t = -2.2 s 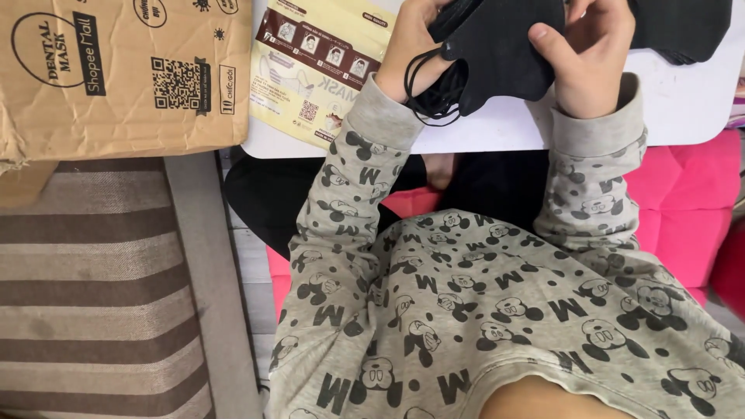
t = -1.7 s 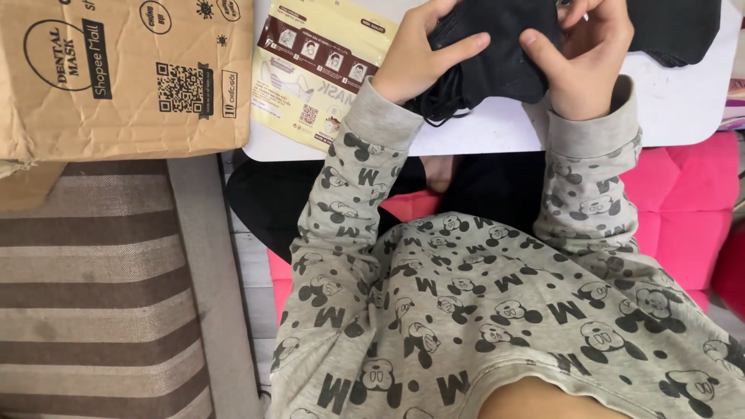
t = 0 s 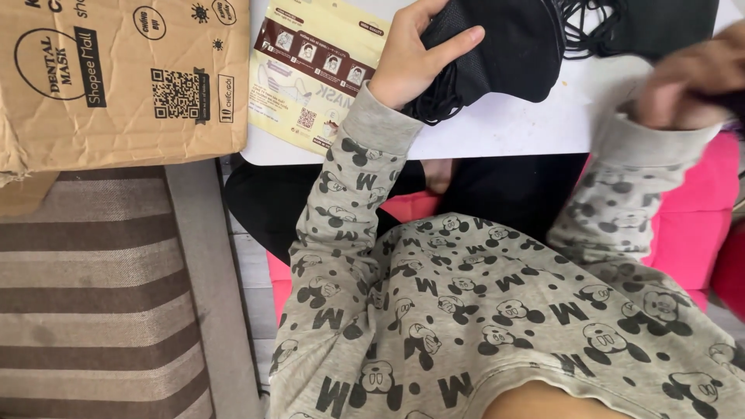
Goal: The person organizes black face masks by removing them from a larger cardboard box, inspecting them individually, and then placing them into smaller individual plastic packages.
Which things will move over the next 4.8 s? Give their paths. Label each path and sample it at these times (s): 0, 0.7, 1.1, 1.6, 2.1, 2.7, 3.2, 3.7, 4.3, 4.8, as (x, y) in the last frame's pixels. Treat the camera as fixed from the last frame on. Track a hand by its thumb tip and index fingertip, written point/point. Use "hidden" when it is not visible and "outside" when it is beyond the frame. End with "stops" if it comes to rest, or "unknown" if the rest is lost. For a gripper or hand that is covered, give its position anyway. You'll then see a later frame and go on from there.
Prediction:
stack of black face masks: (498, 52) (477, 53) (486, 61) (490, 32) (504, 36) (489, 55) (492, 57) (490, 46) (489, 43) (470, 53)
black face mask: (731, 107) (497, 49) hidden hidden hidden hidden hidden hidden hidden hidden
black face mask: hidden hidden hidden hidden hidden hidden hidden (643, 34) (721, 120) (495, 54)
left hand: (481, 30)/(478, 21) (478, 32)/(479, 9) (472, 28)/(476, 0) (492, 116)/(499, 50) (444, 2)/outside (488, 33)/outside (483, 22)/(476, 7) (465, 10)/outside (469, 11)/outside (458, 25)/(462, 13)
right hand: outside/(735, 63) (534, 21)/(558, 39) (535, 32)/outside (565, 8)/outside (568, 12)/outside (532, 34)/outside (569, 31)/outside (675, 7)/(706, 11) (718, 112)/(740, 100) (528, 19)/(552, 40)

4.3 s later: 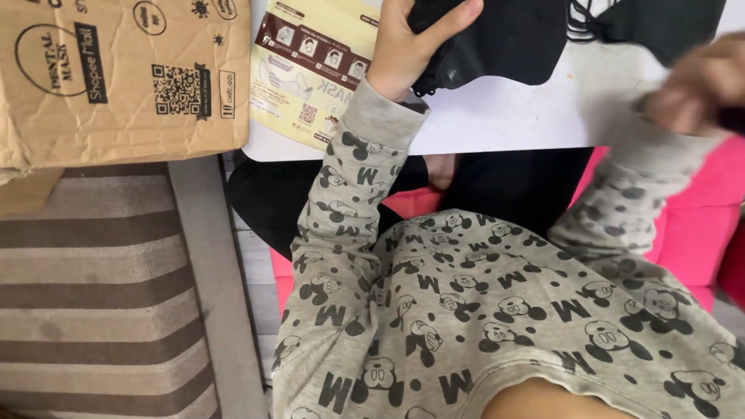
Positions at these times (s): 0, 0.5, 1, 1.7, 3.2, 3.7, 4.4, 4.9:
stack of black face masks: (495, 41) (475, 51) (479, 58) (494, 60) (495, 52) (483, 52) (483, 59) (482, 62)
black face mask: (731, 119) (500, 51) (499, 55) hidden hidden hidden hidden hidden
left hand: (474, 8)/outside (464, 23)/(467, 10) (468, 42)/(475, 14) (473, 25)/outside (475, 21)/outside (467, 29)/(458, 3) (462, 37)/outside (464, 41)/(472, 4)
right hand: (728, 111)/outside (534, 16)/(559, 37) (533, 31)/outside (536, 30)/outside unknown

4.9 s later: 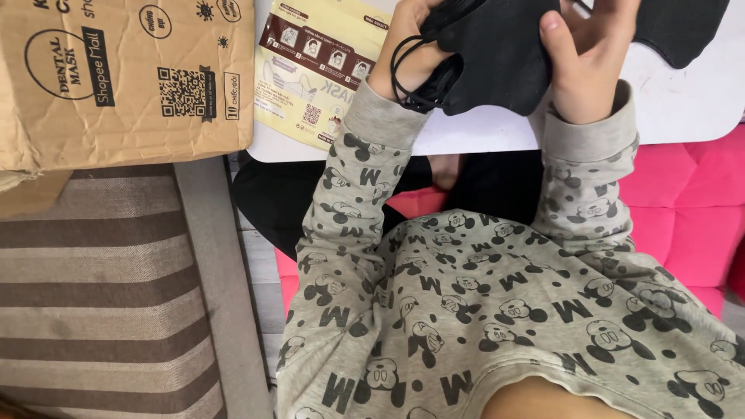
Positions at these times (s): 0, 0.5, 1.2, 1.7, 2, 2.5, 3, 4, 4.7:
stack of black face masks: (489, 56) (494, 57) (498, 53) (495, 51) (498, 49) (475, 44) (489, 44) (497, 32) (499, 22)
black face mask: hidden hidden (652, 24) (690, 91) (717, 139) (499, 46) hidden hidden hidden
black face mask: hidden hidden hidden hidden hidden hidden hidden (653, 9) (670, 4)
left hand: (471, 35)/outside (447, 3)/outside (483, 24)/(484, 8) (478, 22)/outside (480, 17)/outside (476, 17)/outside (471, 16)/outside (482, 23)/outside (482, 32)/outside
right hand: (549, 10)/outside (556, 10)/outside outside unknown

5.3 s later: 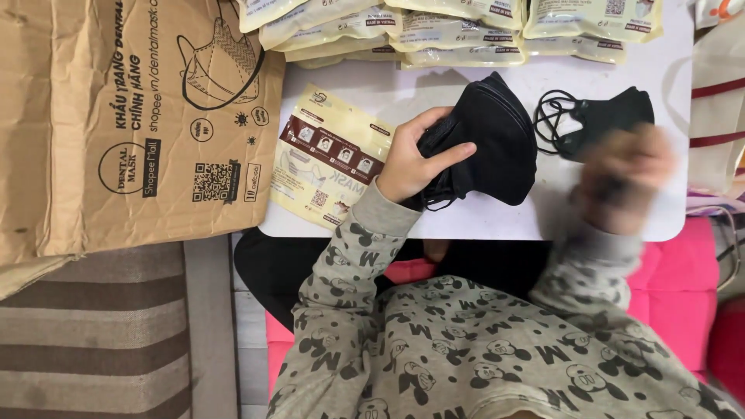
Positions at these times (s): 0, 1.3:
stack of black face masks: (483, 142) (484, 159)
black face mask: (615, 186) (498, 167)
left hand: (473, 145)/(469, 117) (475, 161)/(479, 128)
right hand: (640, 139)/(647, 159) (509, 154)/(541, 126)

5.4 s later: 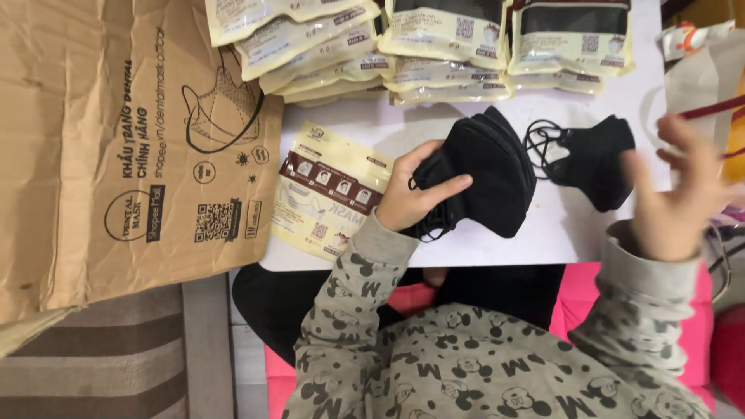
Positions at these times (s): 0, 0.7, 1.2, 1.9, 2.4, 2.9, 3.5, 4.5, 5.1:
stack of black face masks: (480, 172) (476, 171) (472, 168) (468, 163) (474, 170) (485, 170) (487, 157) (478, 150) (484, 167)
black face mask: (594, 161) (594, 164) (602, 159) (480, 176) (482, 176) hidden hidden hidden hidden
left hand: (469, 178)/(465, 147) (467, 177)/(462, 149) (464, 171)/(460, 144) (451, 178)/(455, 140) (456, 184)/(461, 142) (426, 152)/(470, 137) (474, 168)/(477, 138) (472, 166)/(449, 139) (474, 172)/(468, 148)
right hand: (641, 153)/(672, 122) (596, 159)/(654, 119) (636, 153)/(657, 151) (494, 155)/(514, 145) (500, 156)/(527, 100) (507, 155)/(549, 92) (476, 174)/(525, 105) (476, 166)/(501, 127) (543, 155)/(544, 118)

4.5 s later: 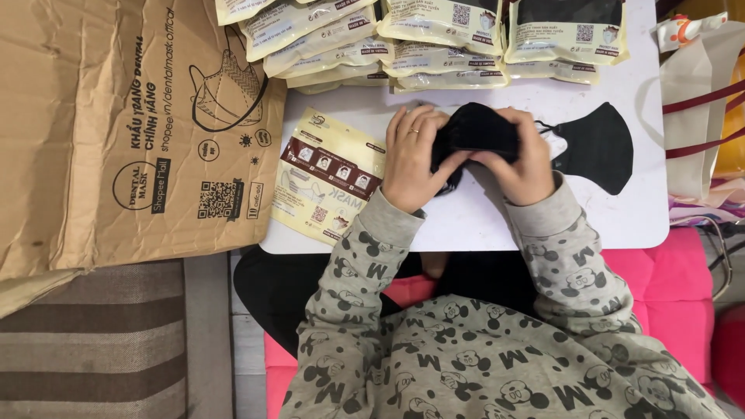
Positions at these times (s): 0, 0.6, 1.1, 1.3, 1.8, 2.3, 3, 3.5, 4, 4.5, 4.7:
stack of black face masks: (475, 137) (479, 151) (477, 147) (476, 145) (468, 152) (472, 151) (472, 147) (569, 103) (489, 215) (506, 167) (556, 149)
yellow plastic mask package: (328, 177) (328, 177) (328, 177) (328, 177) (328, 177) (328, 177) (328, 177) (375, 191) (369, 192) (369, 192) (370, 179)
black face mask: (596, 148) (596, 148) (600, 145) (621, 146) (478, 147) hidden hidden hidden hidden hidden hidden
left hand: (469, 153)/(447, 125) (470, 156)/(464, 133) (463, 150)/(458, 135) (462, 148)/(457, 134) (458, 153)/(456, 131) (451, 145)/(462, 124) (443, 171)/(376, 125) (415, 225)/(416, 209) (484, 243)/(456, 175) (477, 199)/(454, 181) (442, 206)/(408, 175)
right hand: (473, 154)/(498, 115) (538, 141)/(540, 105) (605, 148)/(640, 141) (650, 138)/(679, 104) (502, 143)/(519, 151) (509, 142)/(547, 117) (491, 163)/(513, 128) (592, 135)/(586, 111) (510, 222)/(530, 159) (515, 164)/(507, 130) (540, 175)/(524, 129)

